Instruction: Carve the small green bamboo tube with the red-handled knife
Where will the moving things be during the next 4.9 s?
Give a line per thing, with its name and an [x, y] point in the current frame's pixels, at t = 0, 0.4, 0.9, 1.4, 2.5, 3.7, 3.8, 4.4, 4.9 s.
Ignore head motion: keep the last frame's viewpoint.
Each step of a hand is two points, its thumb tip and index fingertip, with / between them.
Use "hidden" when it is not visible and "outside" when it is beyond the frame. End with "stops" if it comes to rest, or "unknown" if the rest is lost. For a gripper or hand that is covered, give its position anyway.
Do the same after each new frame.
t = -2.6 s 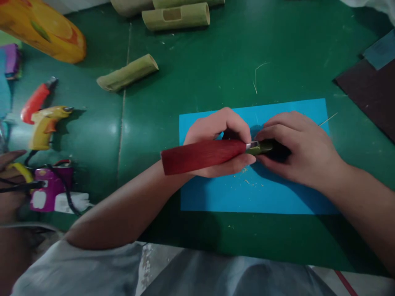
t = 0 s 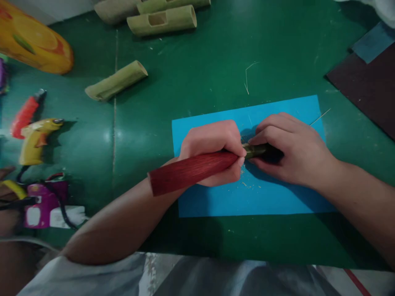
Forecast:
red-handled carving knife: [197, 169] [194, 158] [207, 165] [188, 161] [185, 160] [184, 160] [185, 161] [194, 158] [189, 164]
left hand: [246, 158]/[241, 161] [253, 163]/[243, 158] [253, 161]/[251, 163] [242, 154]/[239, 159] [240, 154]/[230, 162] [245, 153]/[228, 161] [246, 154]/[229, 163] [253, 159]/[241, 160] [243, 151]/[233, 165]

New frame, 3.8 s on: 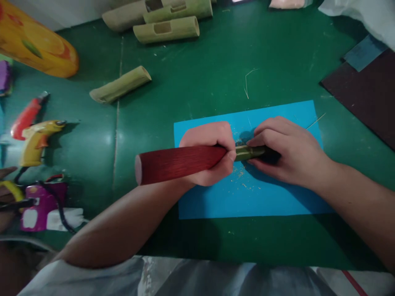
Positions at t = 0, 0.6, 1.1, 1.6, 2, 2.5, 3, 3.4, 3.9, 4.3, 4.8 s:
red-handled carving knife: [187, 161] [196, 159] [191, 165] [186, 164] [183, 158] [180, 156] stops
left hand: [246, 155]/[230, 164] [253, 159]/[242, 161] [243, 153]/[234, 166] [245, 154]/[227, 165] [242, 153]/[226, 161] [238, 149]/[225, 161] [234, 150]/[225, 161] [241, 150]/[229, 160] [234, 147]/[226, 160] [241, 152]/[227, 160] [239, 152]/[228, 163]

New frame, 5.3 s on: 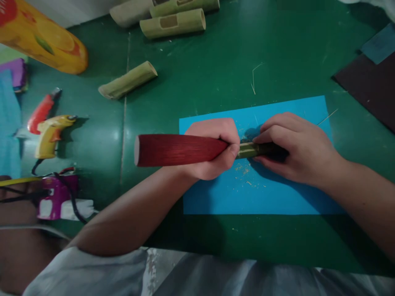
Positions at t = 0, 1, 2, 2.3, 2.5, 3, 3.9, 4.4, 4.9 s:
red-handled carving knife: [186, 150] [187, 139] [189, 143] [191, 147] [188, 144] [204, 154] [215, 167] [206, 177] [212, 164]
thin dark green bamboo tube: [252, 150] [253, 149] [253, 150] [253, 150] [253, 150] [259, 150] [263, 150] [257, 151] [262, 150]
left hand: [246, 148]/[233, 159] [247, 144]/[235, 151] [248, 150]/[234, 158] [248, 150]/[236, 159] [248, 151]/[233, 158] [264, 162]/[250, 162] [258, 164]/[256, 163] [251, 164]/[229, 172] [268, 175]/[260, 162]

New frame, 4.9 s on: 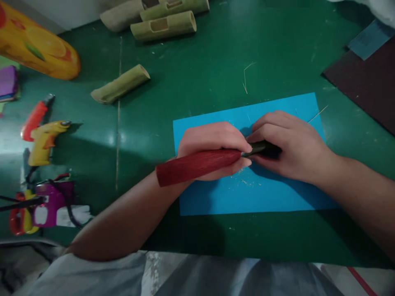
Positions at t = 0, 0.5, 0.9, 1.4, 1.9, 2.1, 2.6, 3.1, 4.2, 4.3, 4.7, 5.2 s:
red-handled carving knife: [204, 164] [204, 162] [205, 161] [201, 162] [199, 148] [204, 149] [204, 150] [204, 150] [201, 154] [196, 153] [202, 147] [202, 149]
left hand: [260, 172]/[251, 160] [254, 158]/[249, 158] [251, 155]/[247, 158] [249, 156]/[243, 158] [253, 155]/[246, 150] [252, 158]/[246, 151] [254, 156]/[247, 151] [253, 156]/[248, 154] [246, 152]/[244, 157] [245, 149]/[240, 157] [253, 155]/[246, 149] [253, 156]/[247, 152]

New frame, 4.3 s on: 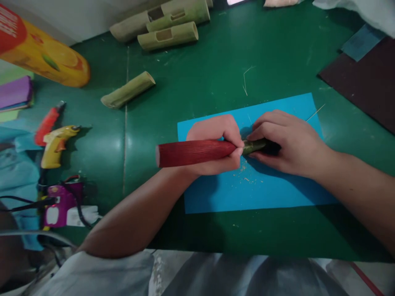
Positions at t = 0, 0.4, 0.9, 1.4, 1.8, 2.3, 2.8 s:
red-handled carving knife: [200, 151] [206, 146] [205, 148] [200, 154] [191, 150] [201, 148] [194, 155]
left hand: [246, 147]/[241, 154] [254, 152]/[247, 147] [253, 153]/[247, 149] [254, 155]/[241, 155] [246, 151]/[233, 155] [258, 156]/[242, 154] [244, 147]/[229, 156]

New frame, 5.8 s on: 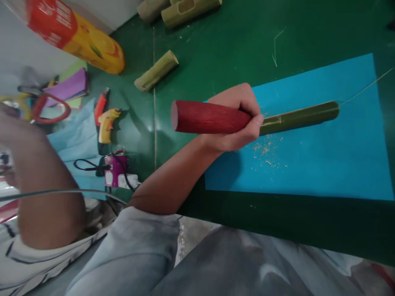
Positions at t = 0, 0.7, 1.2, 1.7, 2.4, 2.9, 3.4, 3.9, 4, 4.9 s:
red-handled carving knife: [217, 119] [212, 123] [228, 134] [235, 145] [219, 146] [214, 130] [212, 135] [208, 128] [207, 129] hidden
thin dark green bamboo tube: [283, 123] [283, 123] [282, 121] [284, 123] [272, 123] [271, 124] stops
left hand: [267, 115]/[249, 124] [254, 131]/[254, 127] [276, 138]/[271, 129] [278, 137]/[277, 136] [268, 137]/[259, 140] [262, 138]/[259, 129] [271, 129]/[257, 134] [266, 122]/[253, 132] [264, 123]/[250, 132] unknown

